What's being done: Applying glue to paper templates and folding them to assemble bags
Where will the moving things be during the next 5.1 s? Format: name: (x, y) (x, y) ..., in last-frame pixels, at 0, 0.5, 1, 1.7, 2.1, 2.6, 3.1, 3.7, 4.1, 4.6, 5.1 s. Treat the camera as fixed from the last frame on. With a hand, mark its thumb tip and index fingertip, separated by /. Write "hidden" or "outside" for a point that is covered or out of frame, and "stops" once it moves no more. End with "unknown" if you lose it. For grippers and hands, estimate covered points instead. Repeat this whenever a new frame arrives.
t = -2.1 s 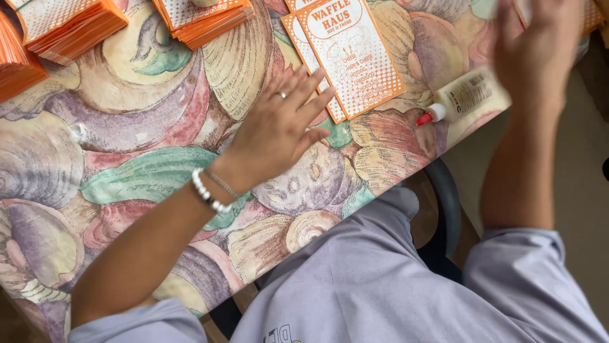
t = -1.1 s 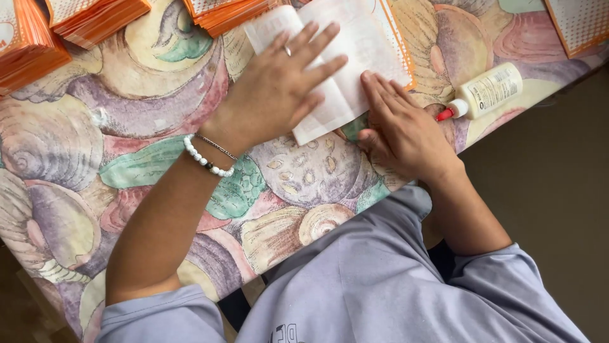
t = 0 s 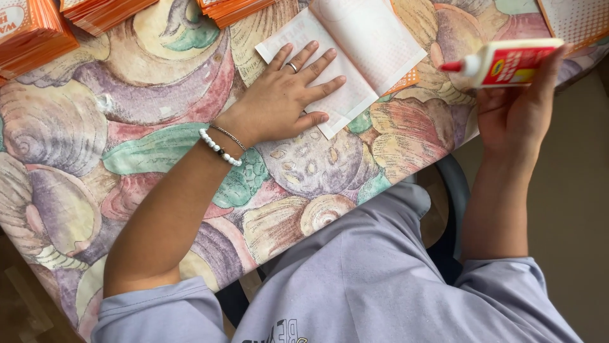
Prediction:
white glue bottle with red nozzle: (514, 63) (443, 108) (384, 118) (400, 110) (411, 98) (418, 94) (407, 101) (435, 81) (495, 69) (516, 94) (400, 161)
orange and white paper bag template: (343, 55) (340, 54) (342, 57) (343, 60) (343, 59) (342, 61) (343, 61) (343, 61) (335, 74) (350, 88) (346, 93)
left hand: (329, 119)/(345, 79) (332, 122)/(354, 87) (331, 129)/(355, 91) (331, 127)/(355, 89) (331, 128)/(356, 89) (331, 127)/(355, 89) (331, 127)/(355, 88) (332, 127)/(356, 88) (347, 134)/(352, 101) (394, 136)/(412, 85) (345, 158)/(364, 130)
right hand: (563, 54)/(520, 66) (441, 105)/(457, 92) (356, 123)/(376, 119) (376, 111)/(418, 110) (387, 99)/(424, 104) (395, 94)/(445, 96) (387, 94)/(417, 103) (413, 72)/(428, 96) (498, 55)/(509, 71) (523, 90)/(506, 85) (375, 160)/(393, 159)

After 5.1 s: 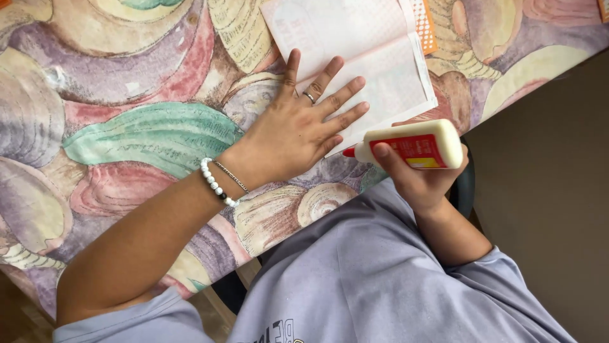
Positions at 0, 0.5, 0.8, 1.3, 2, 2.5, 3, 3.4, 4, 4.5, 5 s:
white glue bottle with red nozzle: (411, 147) (406, 146) (420, 142) (446, 127) (440, 136) (453, 135) (470, 124) (490, 121) (516, 113) (525, 81) (528, 49)
orange and white paper bag template: (350, 63) (351, 66) (350, 64) (350, 64) (354, 62) (353, 62) (354, 60) (354, 62) (353, 62) (352, 61) (374, 111)
left hand: (348, 141)/(370, 108) (333, 146)/(356, 103) (334, 145)/(356, 103) (333, 144)/(356, 102) (333, 145)/(356, 102) (334, 145)/(357, 102) (333, 145)/(357, 102) (333, 145)/(357, 102) (333, 145)/(356, 103) (333, 143)/(352, 105) (310, 141)/(355, 146)
right hand: (381, 142)/(402, 141) (379, 141)/(426, 144) (395, 134)/(438, 140) (421, 110)/(442, 123) (418, 123)/(461, 134) (435, 119)/(492, 123) (455, 105)/(511, 100) (476, 103)/(531, 110) (499, 98)/(540, 115) (516, 66)/(528, 78) (457, 58)/(477, 29)

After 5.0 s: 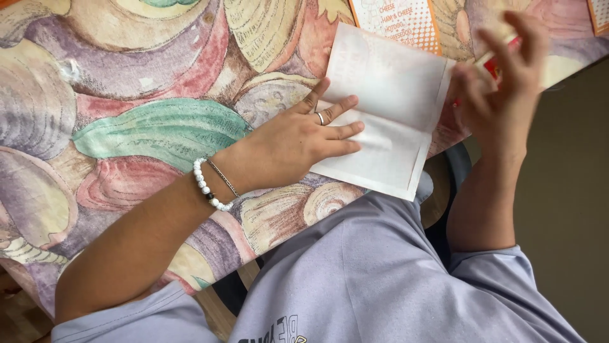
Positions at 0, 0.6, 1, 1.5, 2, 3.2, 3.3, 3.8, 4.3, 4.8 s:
orange and white paper bag template: (379, 112) (378, 101) (355, 153) (389, 111) (389, 96) (373, 119) (357, 129) (349, 70) (377, 97) (381, 91)
left hand: (315, 140)/(359, 146) (316, 104)/(325, 116) (309, 76)/(323, 122) (351, 124)/(347, 134) (351, 108)/(349, 76) (363, 93)/(364, 74) (360, 97)/(359, 79) (272, 33)/(279, 11) (330, 52)/(324, 43) (319, 44)/(314, 38)
right hand: (457, 64)/(476, 36) (431, 79)/(472, 46) (412, 136)/(411, 142) (543, 105)/(492, 6) (418, 78)/outside (379, 125)/(394, 57) (366, 98)/(373, 85) (386, 104)/(432, 34) (436, 100)/(494, 27) (463, 71)/(517, 24)

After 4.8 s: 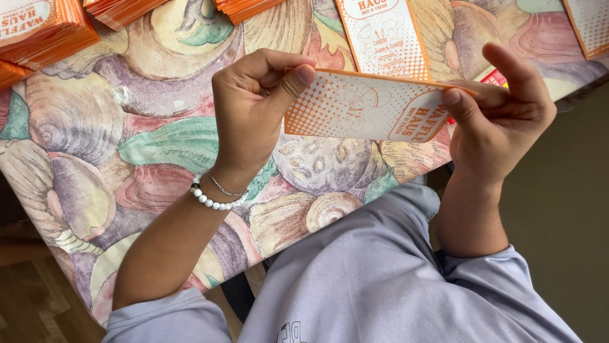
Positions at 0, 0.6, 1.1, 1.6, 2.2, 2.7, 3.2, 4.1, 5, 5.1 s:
orange and white paper bag template: (371, 108) (369, 159) (351, 168) (366, 151) (563, 68) (577, 7) outside (591, 33) (605, 16) (605, 16)
orange and white paper bag template: (384, 34) (384, 34) (384, 34) (384, 34) (384, 34) (384, 34) (384, 34) (384, 34) (390, 25) (395, 25)
left hand: (312, 69)/(309, 64) (328, 180)/(333, 147) (330, 227)/(331, 169) (337, 236)/(343, 182) (327, 216)/(340, 176) (328, 215)/(336, 170) (334, 220)/(337, 169) (336, 217)/(341, 169) (363, 122)/(368, 76) (363, 122)/(367, 77)
right hand: (447, 90)/(493, 50) (394, 115)/(393, 107) (362, 149)/(358, 143) (433, 195)/(442, 136) (603, 61)/outside (547, 6)/outside outside/(595, 11) outside (381, 97)/(415, 65) (382, 99)/(398, 64)

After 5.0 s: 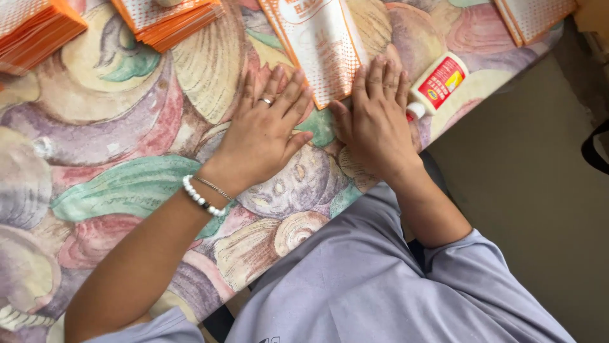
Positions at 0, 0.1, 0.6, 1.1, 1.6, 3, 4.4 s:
white glue bottle with red nozzle: (438, 84) (438, 84) (438, 84) (435, 83) (501, 75) (366, 127) (379, 110)
orange and white paper bag template: (319, 46) (322, 47) (275, 64) (286, 74) (288, 84) (283, 93) (280, 95)
left hand: (317, 135)/(315, 87) (317, 135)/(315, 88) (262, 81)/(272, 57) (293, 133)/(302, 105) (308, 122)/(319, 82) (297, 149)/(328, 111) (296, 148)/(329, 110)
right hand: (332, 105)/(361, 68) (334, 107)/(343, 70) (318, 133)/(323, 77) (432, 75)/(471, 72) (514, 65)/(504, 57) (343, 123)/(360, 123) (359, 105)/(381, 107)

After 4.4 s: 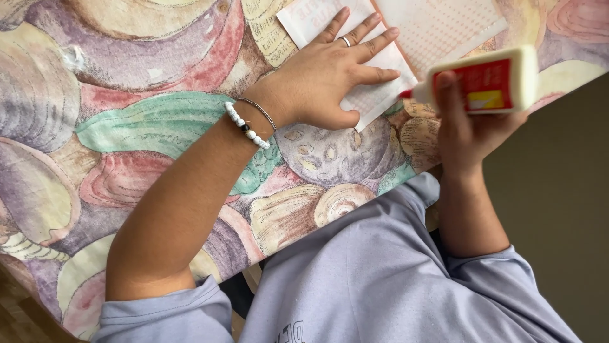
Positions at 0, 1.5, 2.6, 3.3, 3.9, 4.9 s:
white glue bottle with red nozzle: (476, 84) (569, 63) (456, 133) (432, 146) (495, 116) (548, 84)
orange and white paper bag template: (392, 40) (349, 67) (374, 55) stops
left hand: (352, 115)/(398, 78) (340, 102)/(387, 62) (367, 135)/(385, 105) stops
right hand: (443, 76)/(468, 83) (569, 53)/(535, 66) (420, 124)/(440, 129) (397, 138)/(415, 127) (467, 104)/(500, 114) (515, 76)/(550, 93)

